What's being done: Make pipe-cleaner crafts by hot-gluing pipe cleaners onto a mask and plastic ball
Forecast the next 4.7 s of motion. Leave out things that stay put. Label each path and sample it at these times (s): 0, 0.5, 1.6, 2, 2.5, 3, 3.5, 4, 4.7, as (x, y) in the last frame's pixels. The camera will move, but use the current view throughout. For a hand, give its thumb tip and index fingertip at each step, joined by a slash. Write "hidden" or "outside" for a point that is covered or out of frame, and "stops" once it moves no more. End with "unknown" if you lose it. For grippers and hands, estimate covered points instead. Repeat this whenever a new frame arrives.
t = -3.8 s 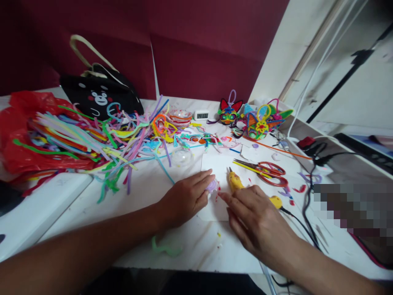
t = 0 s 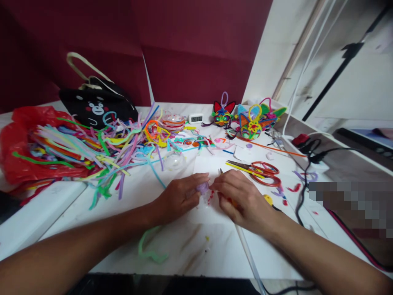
left hand: (200, 195)/(211, 179) (197, 195)/(206, 177) (197, 194)/(204, 182) (196, 194)/(201, 191) (196, 194)/(201, 193) (197, 193)/(199, 196) (197, 194)/(198, 196) (196, 196)/(196, 196) (196, 198)/(195, 200)
right hand: (222, 195)/(211, 193) (219, 199)/(203, 192) (216, 198)/(203, 192) (216, 198)/(203, 193) (216, 198)/(202, 192) (209, 197)/(202, 194) (214, 197)/(206, 196) (171, 163)/(160, 167) (152, 160)/(149, 168)

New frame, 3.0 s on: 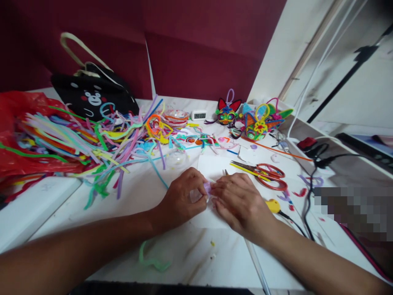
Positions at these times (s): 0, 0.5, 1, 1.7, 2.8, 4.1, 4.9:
tangled bunch of purple, yellow and blue pipe cleaners: (138, 134) (138, 134) (138, 134) (138, 134) (142, 125) (186, 125) (177, 136)
bent light blue pipe cleaner: hidden hidden hidden hidden (70, 141) (84, 199) (84, 199)
right hand: (217, 201)/(210, 197) (223, 202)/(215, 199) (179, 163)/(166, 167) (154, 157)/(150, 165) (142, 106)/(143, 110) (196, 98)/(195, 97) (185, 132)/(182, 132)

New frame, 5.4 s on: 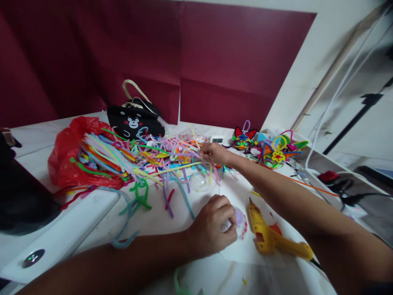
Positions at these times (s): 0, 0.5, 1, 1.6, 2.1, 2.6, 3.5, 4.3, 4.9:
tangled bunch of purple, yellow and blue pipe cleaners: (196, 161) (211, 138) (216, 126) (188, 134) (192, 149) (196, 152) (203, 148) (183, 139) (173, 142)
right hand: (202, 158)/(203, 160) (214, 134)/(216, 132) (224, 117)/(225, 117) (192, 123)/(195, 121) (201, 141)/(201, 132) (205, 143)/(205, 136) (208, 136)/(208, 133) (199, 115)/(197, 120) (196, 123)/(191, 125)

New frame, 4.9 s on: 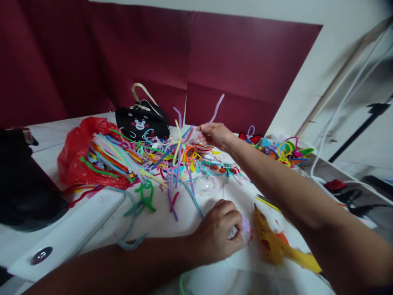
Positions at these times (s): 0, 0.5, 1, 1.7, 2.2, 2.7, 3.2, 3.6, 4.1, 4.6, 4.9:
tangled bunch of purple, yellow and blue pipe cleaners: (181, 144) (192, 159) (192, 154) stops
left hand: (238, 232)/(240, 234) (237, 231)/(240, 234) (236, 228)/(242, 229) (237, 226)/(243, 225) (238, 227)/(244, 225) (239, 227)/(245, 225) (241, 226)/(247, 223) (241, 227)/(247, 223) (240, 225)/(248, 221) stops
right hand: (203, 127)/(199, 129) (209, 151)/(209, 155) (230, 167)/(235, 172) (264, 234)/(255, 223) (253, 235)/(254, 229) (253, 235)/(254, 231) (254, 233)/(255, 230) (255, 232)/(257, 228) (254, 231)/(257, 223) (253, 231)/(255, 217) (255, 231)/(256, 216)

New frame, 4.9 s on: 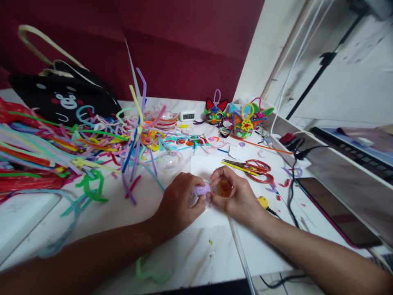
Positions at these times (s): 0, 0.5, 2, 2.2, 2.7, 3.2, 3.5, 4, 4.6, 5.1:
left hand: (198, 194)/(204, 189) (198, 194)/(203, 190) (197, 194)/(204, 189) (198, 194)/(204, 189) (199, 194)/(205, 194) (199, 211)/(206, 200) (200, 211)/(204, 199) (201, 212)/(206, 199) (198, 207)/(206, 193) (196, 199)/(202, 182)
right hand: (212, 196)/(212, 183) (213, 195)/(211, 183) (215, 206)/(206, 200) (216, 206)/(210, 207) (213, 207)/(210, 210) (213, 205)/(209, 206) (214, 205)/(210, 206) (219, 199)/(216, 198) (221, 192)/(218, 191) (216, 198)/(212, 195)

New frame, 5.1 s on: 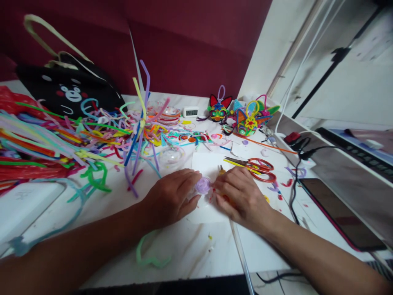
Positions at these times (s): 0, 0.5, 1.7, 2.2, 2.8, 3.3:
lavender pipe cleaner: hidden hidden (170, 128) (178, 124) (189, 141) (193, 141)
left hand: (197, 194)/(204, 178) (189, 182)/(196, 180) (186, 175)/(189, 175) (185, 177)/(189, 175) (176, 162)/(180, 163) (153, 148)/(158, 136)
right hand: (216, 194)/(213, 191) (227, 182)/(221, 184) (170, 133)/(172, 129) (174, 123)/(175, 123) (191, 150)/(195, 144) (203, 135)/(204, 140)

